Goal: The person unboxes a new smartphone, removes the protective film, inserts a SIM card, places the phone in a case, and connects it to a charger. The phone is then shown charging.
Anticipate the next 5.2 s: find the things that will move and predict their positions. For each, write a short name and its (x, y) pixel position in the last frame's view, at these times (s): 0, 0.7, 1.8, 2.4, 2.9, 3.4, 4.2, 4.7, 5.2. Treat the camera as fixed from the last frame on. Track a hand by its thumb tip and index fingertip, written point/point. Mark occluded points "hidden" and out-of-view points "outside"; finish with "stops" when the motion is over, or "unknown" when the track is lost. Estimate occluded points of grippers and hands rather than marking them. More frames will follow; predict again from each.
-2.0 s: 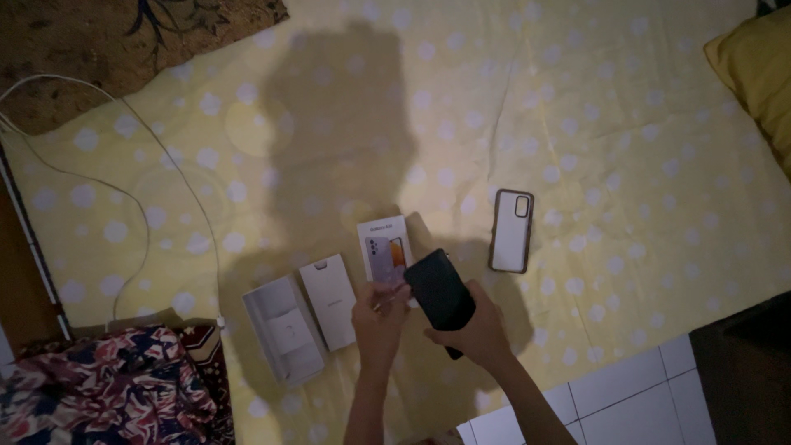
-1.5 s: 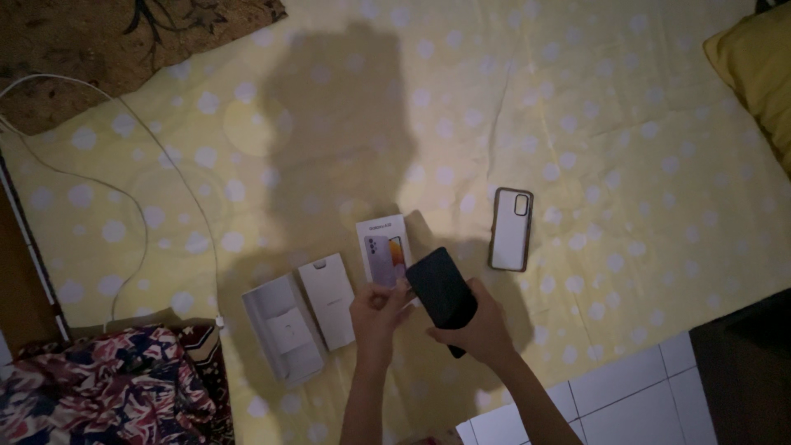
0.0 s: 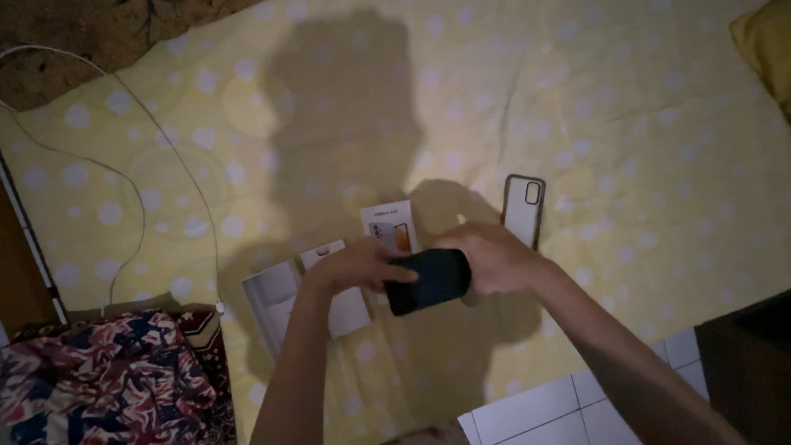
black smartphone: (428, 281) (379, 223) (367, 231) (370, 230) (372, 233) (375, 234) (370, 220) (348, 215) (342, 214)
SIM card tray: hidden hidden hidden hidden (420, 265) (420, 266) (411, 249) (403, 241) (402, 241)
small white SIM card: hidden (446, 226) (450, 232) (438, 257) (441, 260) (432, 265) (421, 247) (414, 233) (415, 234)
left hand: (407, 274)/(407, 272) (367, 248)/(371, 237) (372, 262)/(368, 244) (376, 263)/(369, 243) (378, 264)/(373, 247) (382, 264)/(378, 246) (375, 251)/(372, 235) (359, 243)/(349, 216) (354, 245)/(341, 218)
right hand: (474, 305)/(430, 261) (466, 227)/(472, 214) (455, 230)/(460, 224) (449, 259)/(446, 254) (450, 269)/(447, 260) (442, 264)/(440, 259) (431, 245)/(431, 241) (423, 229)/(421, 227) (425, 238)/(422, 233)

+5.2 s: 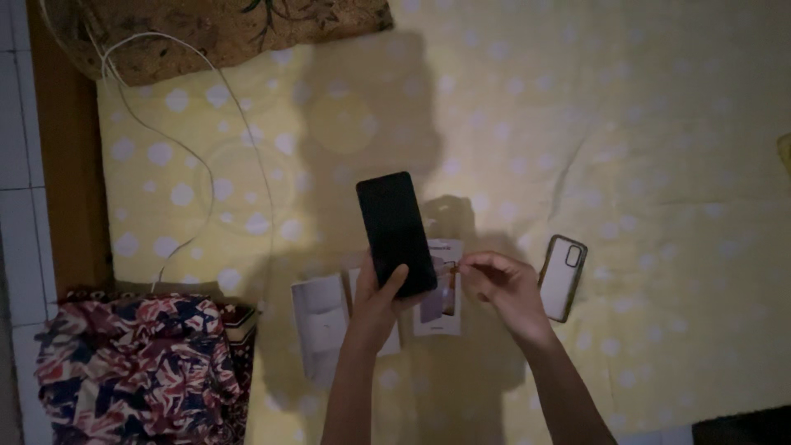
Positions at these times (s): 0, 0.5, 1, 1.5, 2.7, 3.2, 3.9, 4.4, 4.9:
black smartphone: (397, 235) (397, 236) (401, 236) (406, 239) stops
SIM card tray: (446, 268) (447, 268) (450, 273) (453, 278) stops
small white SIM card: (457, 265) (462, 264) (464, 269) (459, 276) (465, 282) (465, 283) (463, 283) (463, 282) hidden
left hand: (404, 265)/(393, 237) (403, 266)/(395, 238) (408, 267)/(397, 237) (412, 271)/(400, 239) (419, 275)/(408, 241) stops
right hand: (467, 269)/(463, 265) (473, 265)/(470, 258) (476, 275)/(473, 263) (473, 281)/(470, 271) (478, 285)/(475, 275) (477, 281)/(471, 274) (473, 282)/(469, 272) stops

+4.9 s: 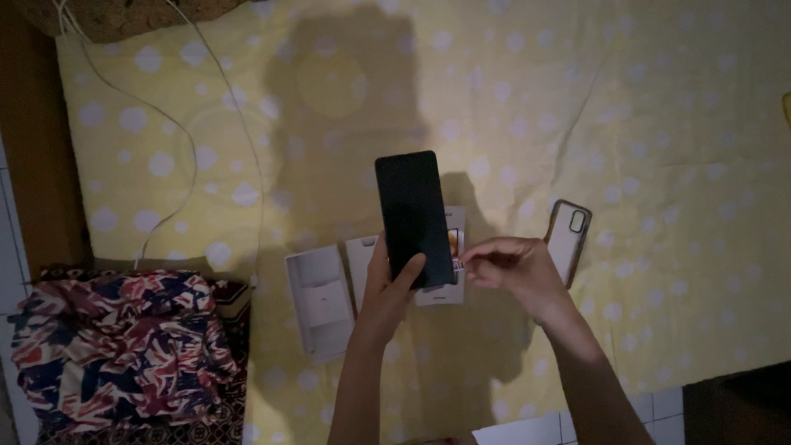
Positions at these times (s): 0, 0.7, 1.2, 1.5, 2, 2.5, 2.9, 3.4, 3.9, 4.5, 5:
SIM card tray: (459, 263) (459, 263) (454, 263) (455, 264) (460, 263) (458, 258) (461, 256) (458, 258) (458, 253) (462, 249) (464, 248)
left hand: (421, 255)/(412, 224) (423, 255)/(409, 223) (416, 253)/(406, 218) (416, 253)/(404, 218) (421, 253)/(409, 216) (419, 250)/(406, 216) (418, 247)/(405, 216) (416, 249)/(405, 214) (415, 247)/(404, 215) (415, 244)/(406, 215) (417, 245)/(400, 210)
right hand: (476, 266)/(467, 254) (467, 269)/(464, 257) (465, 267)/(460, 255) (467, 267)/(462, 255) (469, 266)/(465, 261) (470, 261)/(464, 252) (474, 256)/(466, 247) (476, 264)/(466, 248) (474, 260)/(466, 244) (479, 252)/(477, 241) (489, 250)/(486, 238)

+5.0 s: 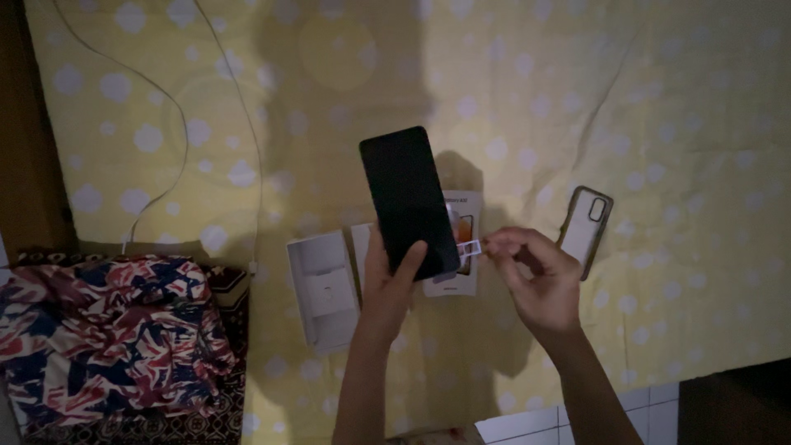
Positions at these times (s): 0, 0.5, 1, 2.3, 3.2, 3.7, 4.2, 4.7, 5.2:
black smartphone: (409, 204) (409, 202) (413, 199) (420, 197) (429, 197) (421, 201) (406, 203) (381, 238) (399, 226)
SIM card tray: (468, 248) (467, 246) (467, 247) (467, 249) (472, 252) (471, 254) (470, 253) (456, 254) (452, 255)
left hand: (421, 244)/(402, 208) (422, 241)/(407, 206) (425, 239)/(411, 206) (428, 238)/(409, 202) (434, 240)/(420, 204) (427, 243)/(411, 201) (412, 242)/(395, 207) (384, 261)/(376, 247) (401, 266)/(372, 240)
right hand: (493, 250)/(491, 238) (487, 255)/(482, 240) (486, 251)/(485, 235) (479, 257)/(472, 242) (480, 255)/(478, 251) (483, 259)/(476, 245) (488, 259)/(483, 245) (473, 255)/(468, 247) (470, 260)/(469, 247)

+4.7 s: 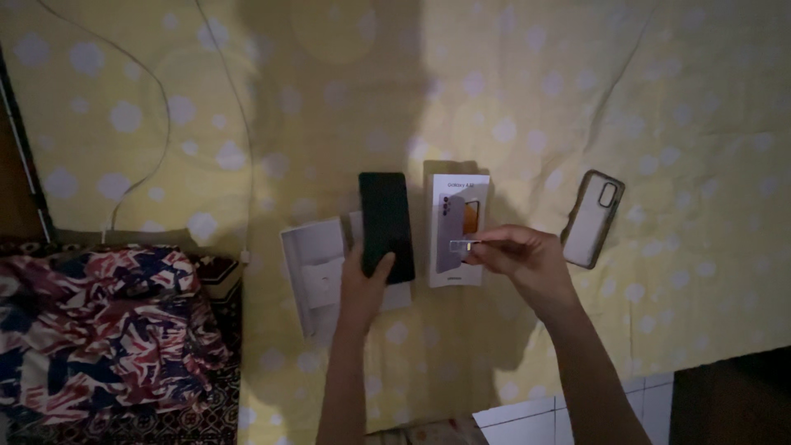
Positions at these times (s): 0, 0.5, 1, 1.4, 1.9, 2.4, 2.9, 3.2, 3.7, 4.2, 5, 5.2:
black smartphone: (387, 229) (405, 216) (418, 213) stops
SIM card tray: (463, 246) (459, 247) (462, 238) (458, 249) (429, 245) (465, 241) (480, 227) (513, 224) (564, 241) (594, 241) (706, 289) (716, 288)
small white SIM card: hidden hidden hidden hidden hidden hidden (523, 224) (560, 233) (571, 246) (595, 245) (711, 297) (713, 297)
left hand: (389, 253)/(381, 239) (406, 258)/(377, 231) (452, 246)/(456, 241) (449, 240)/(458, 244) (422, 239)/(428, 244) (453, 249)/(459, 237) (474, 243)/(470, 224) (507, 239)/(496, 220) (558, 265)/(546, 234) (578, 267)/(574, 230) (675, 316)/(676, 279) (685, 322)/(686, 284)
right hand: (481, 248)/(476, 239) (478, 253)/(477, 239) (478, 249)/(479, 237) (476, 252)/(470, 241) (510, 257)/(516, 251) (525, 237)/(529, 233) (532, 228)/(533, 219) (574, 237)/(577, 220) (590, 257)/(589, 239) (610, 252)/(612, 232) (733, 307)/(727, 294) (734, 308)/(729, 295)

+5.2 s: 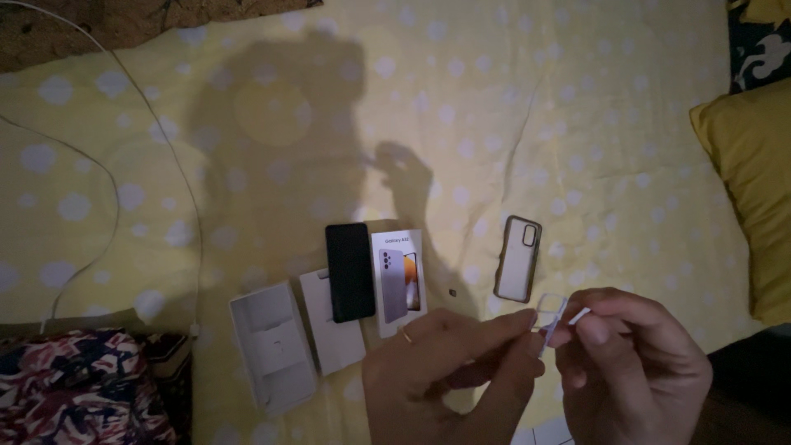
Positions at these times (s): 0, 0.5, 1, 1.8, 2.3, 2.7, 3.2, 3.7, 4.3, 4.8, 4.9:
SIM card tray: (550, 316) (554, 317) (542, 316) (543, 314) (475, 268) (433, 240) (422, 233) (415, 230) (409, 239) (411, 233) (415, 235)
small white SIM card: (578, 316) (582, 317) (565, 300) (570, 292) (489, 251) (453, 232) (438, 227) (430, 229) (417, 235) (417, 241) (416, 242)
left hand: (534, 349)/(529, 316) (540, 349)/(537, 310) (530, 353)/(528, 311) (529, 353)/(532, 305) (467, 277)/(461, 259) (427, 257)/(425, 244) (419, 248)/(416, 242) (409, 245)/(409, 241) (401, 246)/(398, 241) (402, 246)/(408, 241) (403, 247)/(406, 240)
right hand: (595, 324)/(589, 314) (598, 323)/(598, 312) (578, 303)/(574, 300) (587, 297)/(582, 290) (502, 254)/(500, 247) (467, 237)/(464, 229) (451, 233)/(449, 224) (442, 233)/(441, 226) (427, 240)/(426, 229) (424, 248)/(425, 233) (424, 248)/(426, 233)

